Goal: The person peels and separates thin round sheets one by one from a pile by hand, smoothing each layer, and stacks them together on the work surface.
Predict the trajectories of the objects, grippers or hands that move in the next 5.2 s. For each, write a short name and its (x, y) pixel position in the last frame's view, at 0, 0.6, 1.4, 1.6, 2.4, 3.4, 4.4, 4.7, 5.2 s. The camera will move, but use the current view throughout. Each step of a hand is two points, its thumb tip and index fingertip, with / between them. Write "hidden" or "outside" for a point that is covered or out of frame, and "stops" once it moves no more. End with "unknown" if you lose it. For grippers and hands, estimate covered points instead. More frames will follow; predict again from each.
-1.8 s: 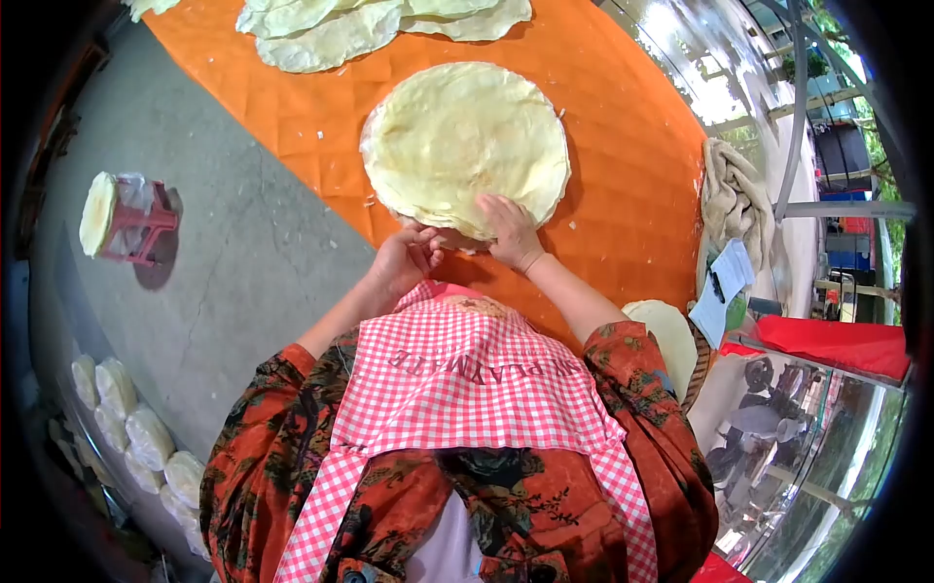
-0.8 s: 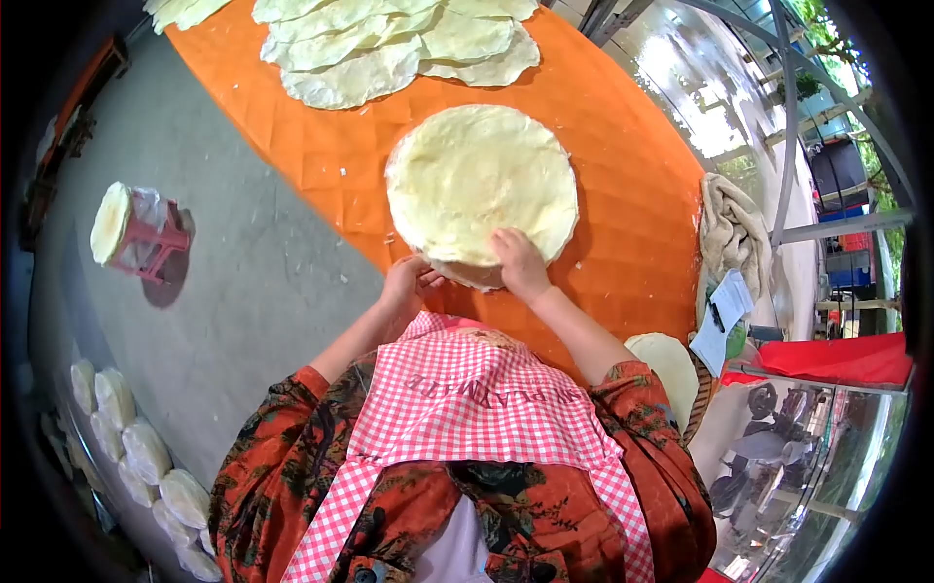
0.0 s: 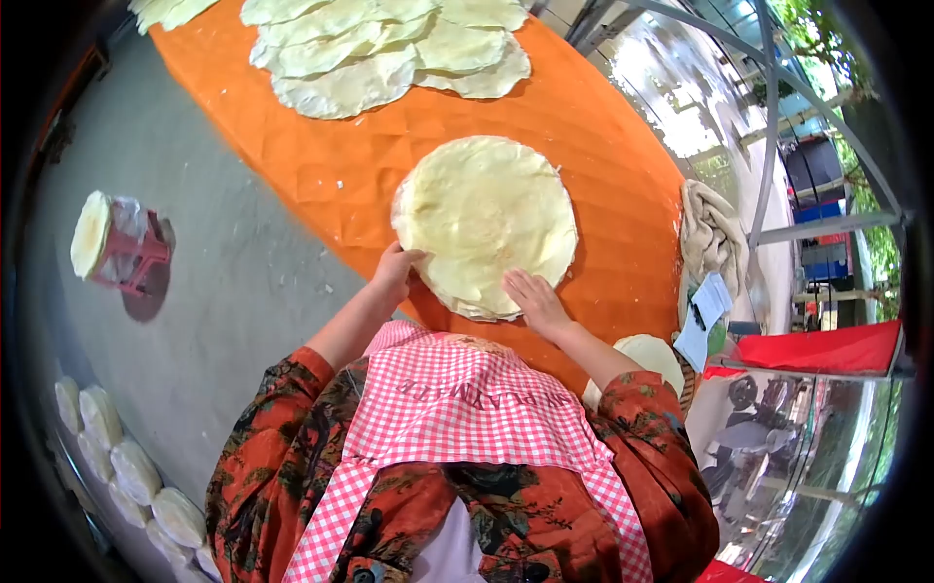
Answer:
stack of thin round pale sheets: (486, 224) (472, 212) (480, 220) (482, 222) (490, 223) (478, 209) (492, 208) (499, 208) (520, 236)
left hand: (424, 252)/(422, 239) (400, 236)/(421, 238) (417, 247)/(416, 231) (414, 249)/(415, 230) (419, 246)/(416, 226) (411, 207)/(432, 220) (420, 220)/(421, 216) (427, 221)/(428, 216) (431, 220)/(436, 224)
right hand: (520, 302)/(508, 281) (422, 231)/(432, 213) (549, 238)/(560, 231) (541, 237)/(559, 239) (558, 233)/(564, 227) (450, 272)/(459, 226) (564, 238)/(556, 235) (569, 238)/(554, 237) (558, 293)/(550, 284)

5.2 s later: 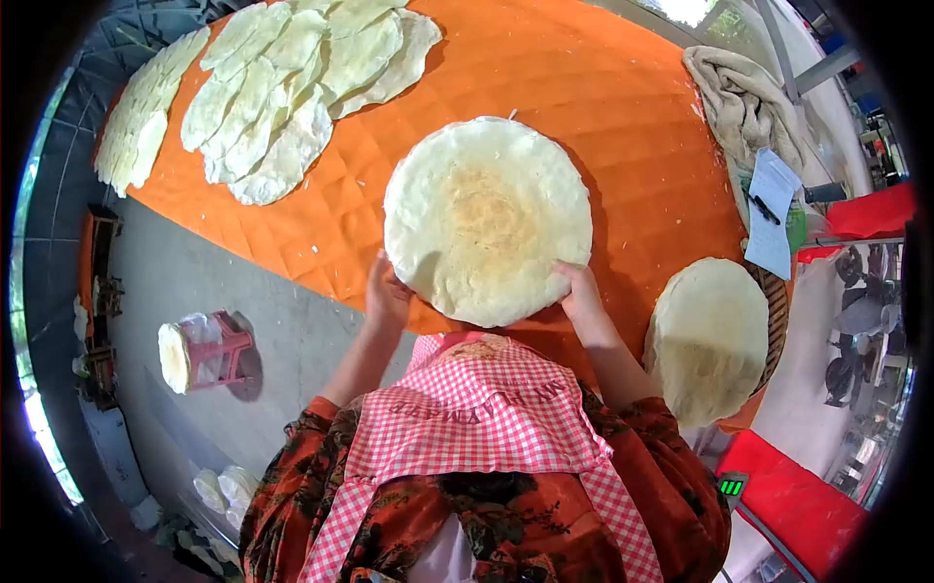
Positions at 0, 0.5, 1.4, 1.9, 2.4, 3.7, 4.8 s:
stack of thin round pale sheets: (487, 220) (486, 219) (491, 215) (498, 222) (679, 404) (685, 551) (677, 541)
left hand: (383, 254)/(400, 248) (405, 207)/(411, 204) (408, 195)/(411, 199) (406, 183)/(429, 188) (611, 376)/(625, 352) (688, 530)/(687, 526) (635, 573)/(636, 568)
right hand: (557, 263)/(551, 251) (573, 261)/(559, 248) (553, 263)/(553, 255) (536, 277)/(566, 257) (673, 470)/(694, 458) outside (713, 546)/(720, 534)

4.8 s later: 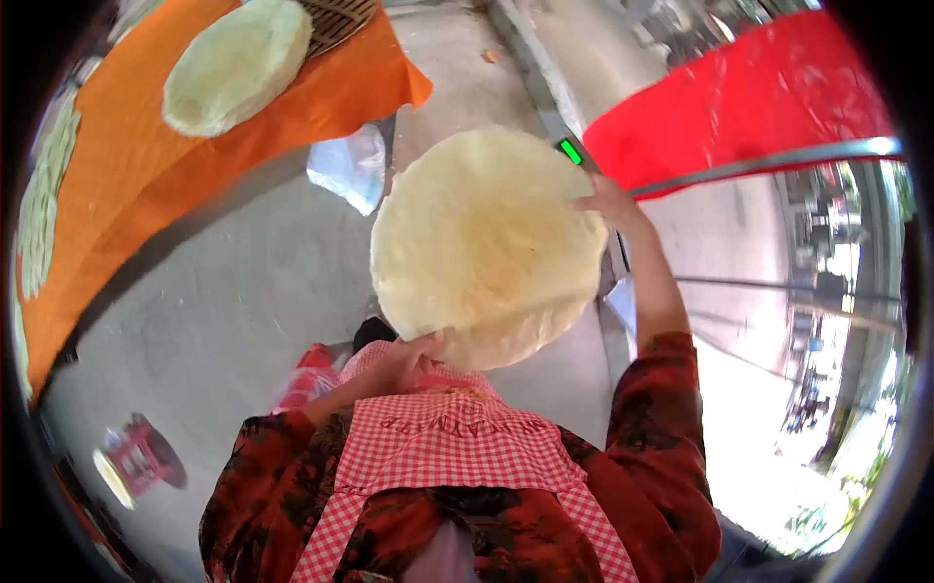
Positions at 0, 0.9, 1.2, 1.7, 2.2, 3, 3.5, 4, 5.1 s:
left hand: (436, 335)/(446, 331) (364, 302)/(371, 296) (393, 270)/(404, 270) (336, 305)/(349, 303) (187, 326)/(200, 325) (106, 330)/(110, 331) (32, 313)/(31, 313) unknown
right hand: (575, 207)/(568, 187) (598, 201)/(585, 205) (572, 225)/(561, 227) (563, 274)/(570, 259) (222, 192)/(222, 176) (76, 220)/(79, 217) (39, 260)/(40, 260) unknown

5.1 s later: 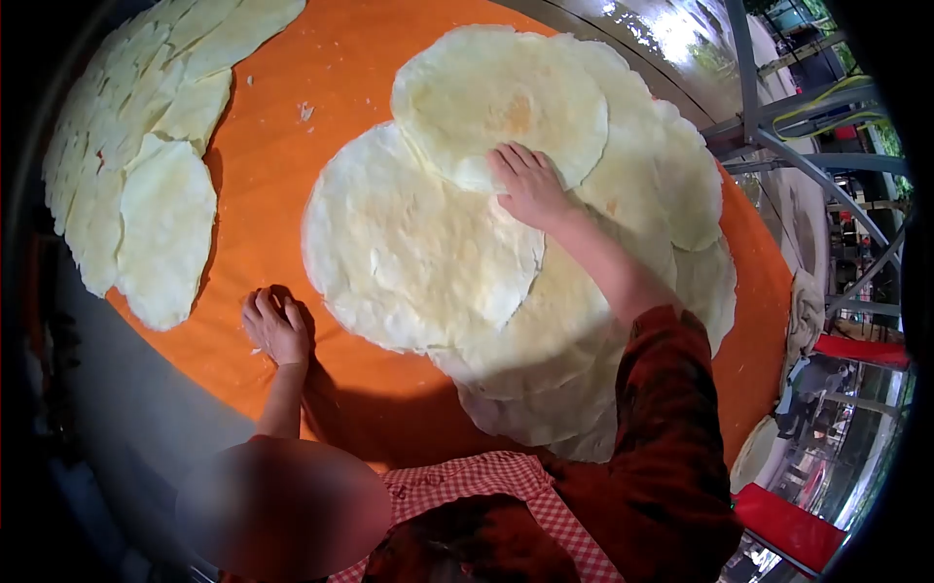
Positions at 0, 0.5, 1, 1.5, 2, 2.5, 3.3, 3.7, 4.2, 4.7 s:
stack of thin round pale sheets: (499, 108) (429, 183) (422, 230) (423, 240) (421, 218) (515, 267) (573, 367) (591, 361) (736, 438) (699, 410)
left hand: (285, 300)/(267, 291) (283, 301)/(267, 292) (285, 304)/(268, 296) (321, 329)/(316, 324) (351, 311)/(351, 318) (416, 378)/(414, 374) (466, 423)/(466, 413) (524, 467)/(519, 453) (679, 485)/(678, 469) (496, 336)/(483, 328)
right hand: (502, 192)/(496, 157) (468, 276)/(455, 255) (405, 355)/(394, 305) (432, 357)/(439, 316) (483, 260)/(495, 264) (580, 339)/(584, 337) (647, 427)/(647, 411) (646, 411)/(652, 405) (756, 491)/(772, 473) (715, 433)/(719, 426)

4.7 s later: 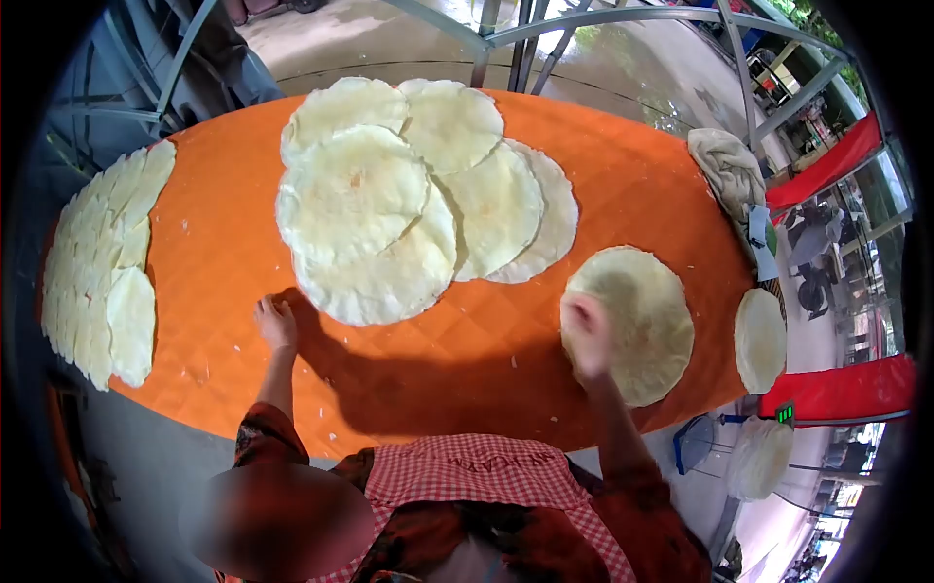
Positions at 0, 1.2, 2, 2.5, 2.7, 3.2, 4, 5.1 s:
stack of thin round pale sheets: (353, 189) (348, 186) (344, 132) (431, 137) (427, 135) (469, 194) (504, 203) (474, 350)
left hand: (285, 303)/(274, 300) (278, 291)/(270, 287) (278, 291)/(271, 289) (281, 288)/(274, 286) (281, 290)/(274, 286) (282, 289)/(273, 288) (283, 290)/(272, 290) (402, 430)/(406, 425)
right hand: (568, 312)/(569, 302) (351, 130)/(348, 122) (386, 111)/(390, 112) (492, 123)/(491, 126) (477, 105)/(476, 106) (532, 184)/(532, 180) (568, 200)/(567, 203) (531, 390)/(526, 379)

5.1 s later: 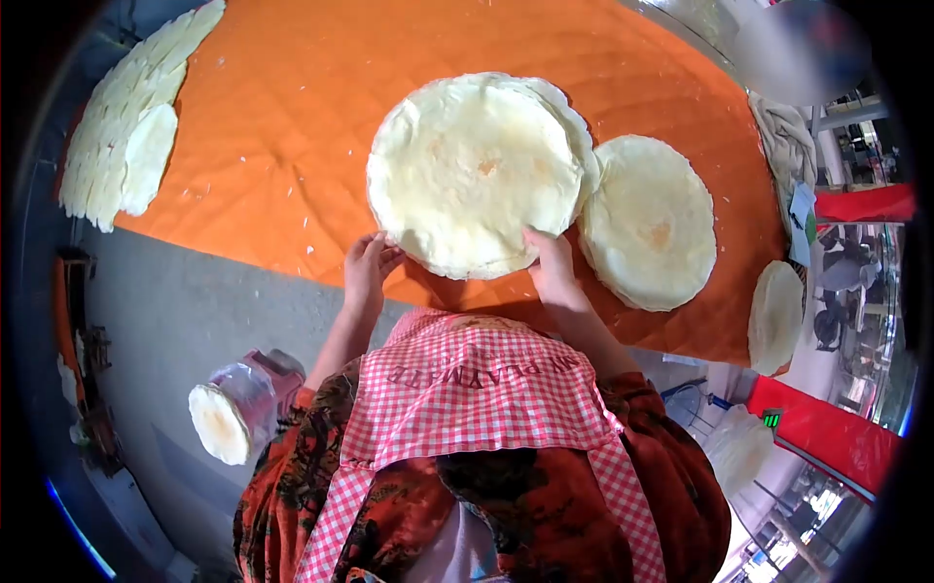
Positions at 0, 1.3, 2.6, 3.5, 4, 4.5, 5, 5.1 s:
stack of thin round pale sheets: (477, 175) (405, 149) outside (401, 152) (401, 128) (414, 159) stops
left hand: (377, 237)/(384, 235) (343, 218)/(357, 218) (369, 217)/(375, 211) (372, 213)/(380, 205) (360, 226)/(358, 222) (380, 242)/(390, 246) (395, 254)/(409, 243) (407, 251)/(412, 237)
right hand: (528, 228)/(526, 219) (384, 248)/(385, 198) outside (384, 229)/(378, 201) (427, 158)/(419, 155) (431, 232)/(422, 225) (425, 241)/(421, 220) (426, 236)/(417, 218)

